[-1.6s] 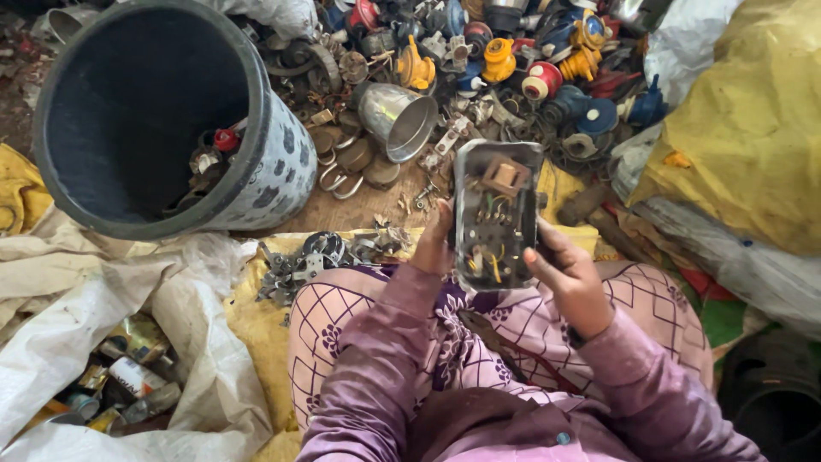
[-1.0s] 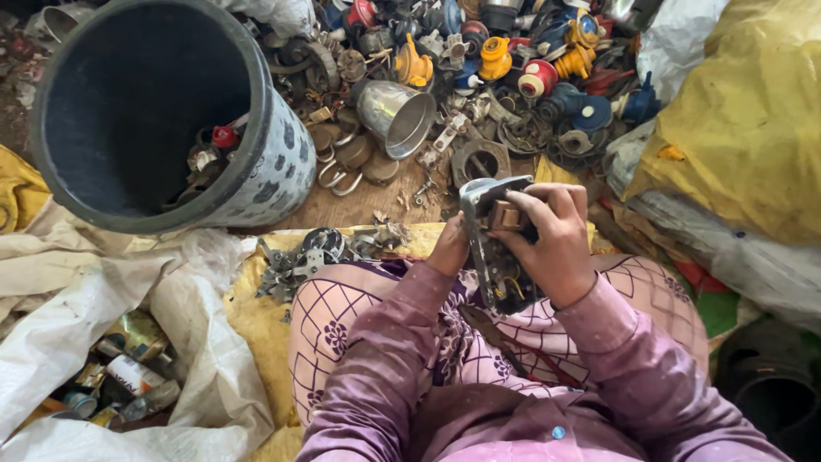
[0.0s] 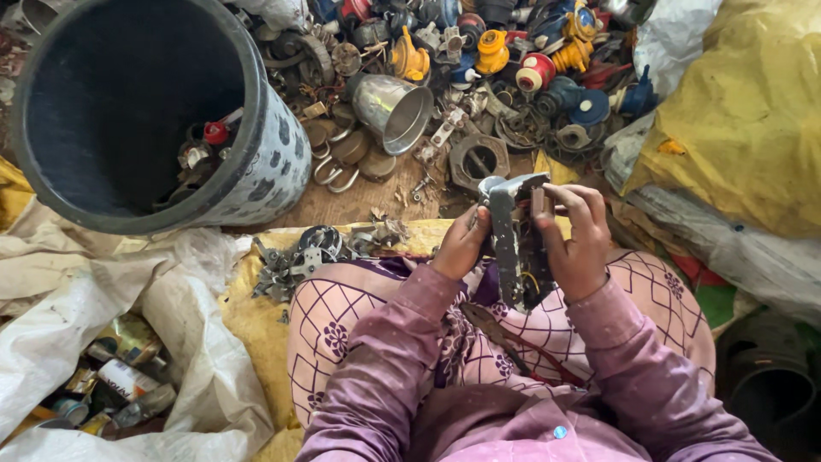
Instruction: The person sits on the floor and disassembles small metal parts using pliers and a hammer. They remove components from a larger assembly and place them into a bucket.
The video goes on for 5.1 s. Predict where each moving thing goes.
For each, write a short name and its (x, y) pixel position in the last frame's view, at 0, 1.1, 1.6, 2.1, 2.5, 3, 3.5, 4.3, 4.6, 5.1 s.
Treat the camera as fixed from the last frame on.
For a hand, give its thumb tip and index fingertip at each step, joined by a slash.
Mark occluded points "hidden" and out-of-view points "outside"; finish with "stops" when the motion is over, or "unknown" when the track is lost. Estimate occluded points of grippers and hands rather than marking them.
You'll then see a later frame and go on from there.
grey metal pedal casing: (518, 240) (546, 257) (434, 209) (371, 194) (373, 193) (390, 189) (381, 180) (391, 178) (450, 204) (469, 229)
long red-handled screwdriver: hidden hidden hidden hidden (429, 258) (429, 258) (429, 258) (517, 268) (554, 272) (556, 293)
left hand: (485, 210)/(503, 203) (518, 256)/(515, 226) (380, 193)/(415, 191) (319, 199)/(332, 189) (322, 199)/(333, 191) (344, 185)/(358, 175) (334, 177)/(348, 168) (344, 165)/(359, 158) (423, 167)/(431, 171) (460, 194)/(458, 212)
right hand: (536, 214)/(551, 185) (574, 205)/(570, 197) (565, 179)/(570, 162) (467, 256)/(468, 246) (445, 292)/(442, 291) (444, 264)/(442, 259) (475, 224)/(476, 212) (490, 218)/(494, 204) (594, 275)/(576, 269) (587, 341)/(580, 309)

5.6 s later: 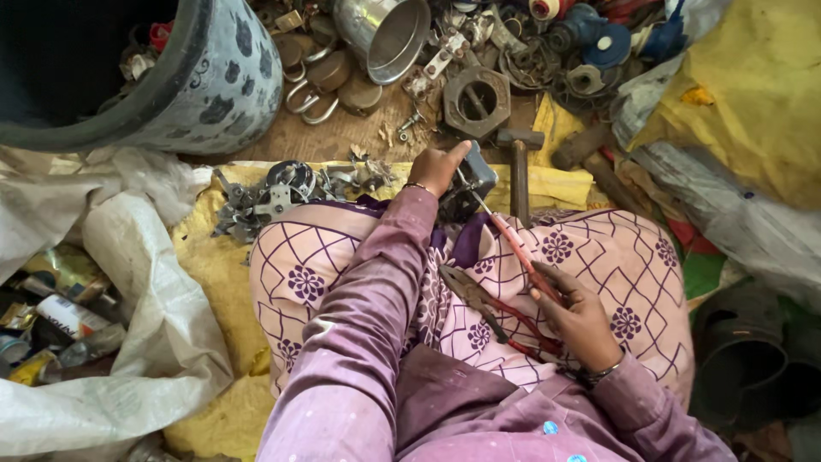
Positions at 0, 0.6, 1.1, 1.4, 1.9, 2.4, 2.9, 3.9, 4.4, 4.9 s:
grey metal pedal casing: (470, 180) (473, 183) (477, 184) (480, 184) (483, 180) (477, 173) (502, 190) (483, 179) stops
long red-handled screwdriver: (518, 252) (519, 249) (523, 257) (524, 252) (521, 246) (524, 237) (523, 245) (529, 235) stops
left hand: (469, 145)/(455, 165) (472, 147)/(456, 168) (472, 146)/(457, 172) (472, 144)/(457, 168) (473, 142)/(460, 166) (459, 132)/(450, 154) (494, 157)/(480, 175) (466, 138)/(457, 159) stops
right hand: (534, 296)/(534, 266) (538, 290)/(540, 264) (543, 283)/(525, 275) (548, 277)/(528, 262) (536, 278)/(532, 254) (580, 251)/(556, 247) (540, 267)/(529, 236) (555, 277)/(553, 257) stops

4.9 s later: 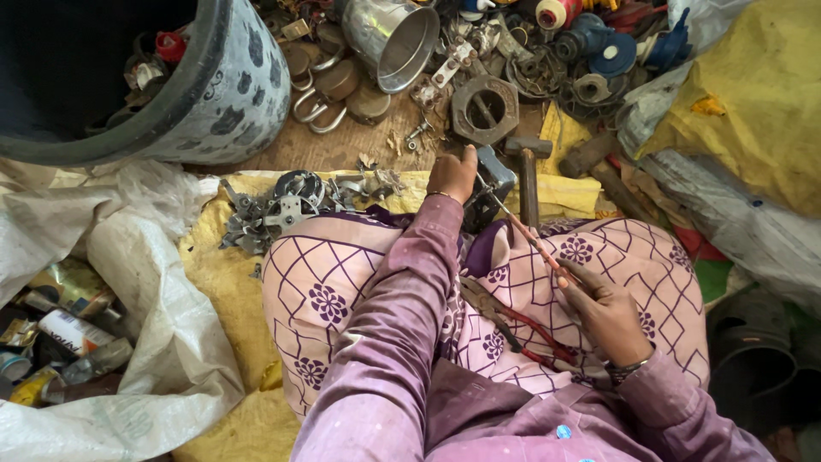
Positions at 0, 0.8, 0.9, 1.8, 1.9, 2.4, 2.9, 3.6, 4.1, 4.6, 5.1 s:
left hand: (472, 145)/(461, 166) (473, 147)/(465, 169) (468, 146)/(461, 166) (461, 147)/(454, 169) (464, 147)/(458, 169) (465, 148)/(458, 169) (481, 156)/(472, 180) (463, 144)/(457, 161) (469, 146)/(465, 165) stops
right hand: (562, 284)/(556, 264) (553, 277)/(555, 258) (554, 274)/(556, 253) (578, 269)/(554, 266) (578, 272)/(550, 272) (600, 261)/(576, 254) (559, 289)/(562, 260) (582, 281)/(576, 265) (592, 275)/(570, 269) stops

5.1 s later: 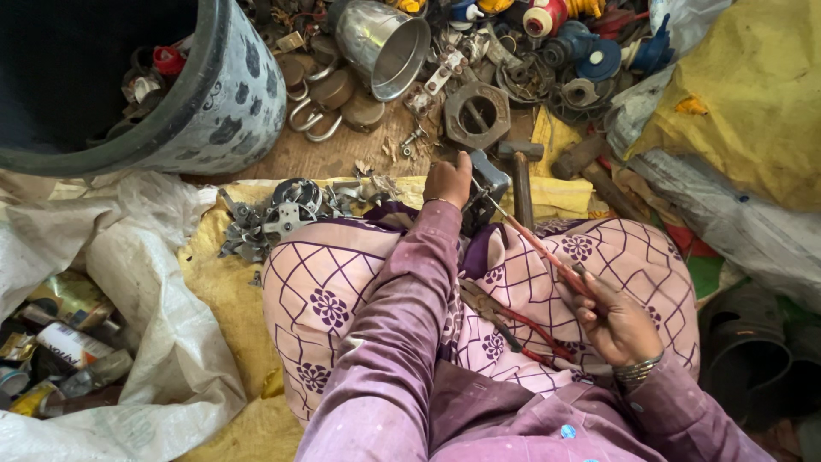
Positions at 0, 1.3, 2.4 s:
right hand: (589, 273)/(565, 268) (572, 281)/(560, 291) (578, 268)/(556, 267)

